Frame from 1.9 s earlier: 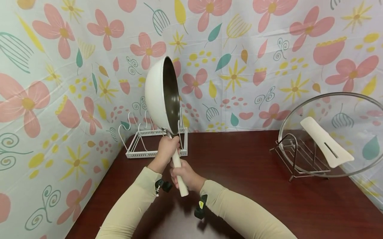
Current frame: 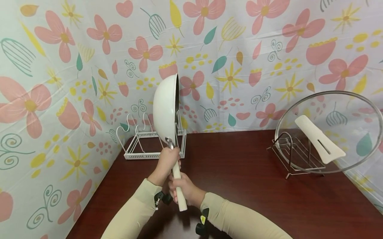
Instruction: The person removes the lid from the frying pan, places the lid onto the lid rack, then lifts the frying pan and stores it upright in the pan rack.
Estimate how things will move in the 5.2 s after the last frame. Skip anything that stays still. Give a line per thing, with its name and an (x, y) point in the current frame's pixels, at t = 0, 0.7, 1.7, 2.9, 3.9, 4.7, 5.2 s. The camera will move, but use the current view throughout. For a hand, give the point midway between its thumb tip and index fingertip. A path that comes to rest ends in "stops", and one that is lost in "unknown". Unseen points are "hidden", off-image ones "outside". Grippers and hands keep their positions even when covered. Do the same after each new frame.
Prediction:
white frying pan: (167, 116) (168, 118) (171, 123) (170, 124) (170, 124) stops
left hand: (184, 153) (185, 155) (186, 157) (185, 156) (186, 155) (187, 159) (186, 161)
right hand: (177, 186) (178, 187) (179, 189) (176, 188) (175, 187) (175, 190) (174, 193)

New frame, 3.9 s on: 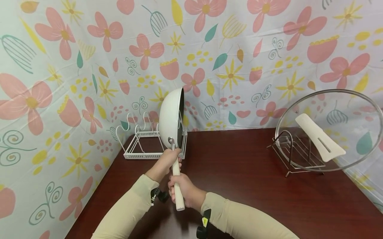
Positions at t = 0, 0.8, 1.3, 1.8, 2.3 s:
left hand: (187, 153) (187, 157) (186, 159) (185, 161) (184, 163)
right hand: (176, 184) (175, 187) (175, 190) (174, 193) (171, 197)

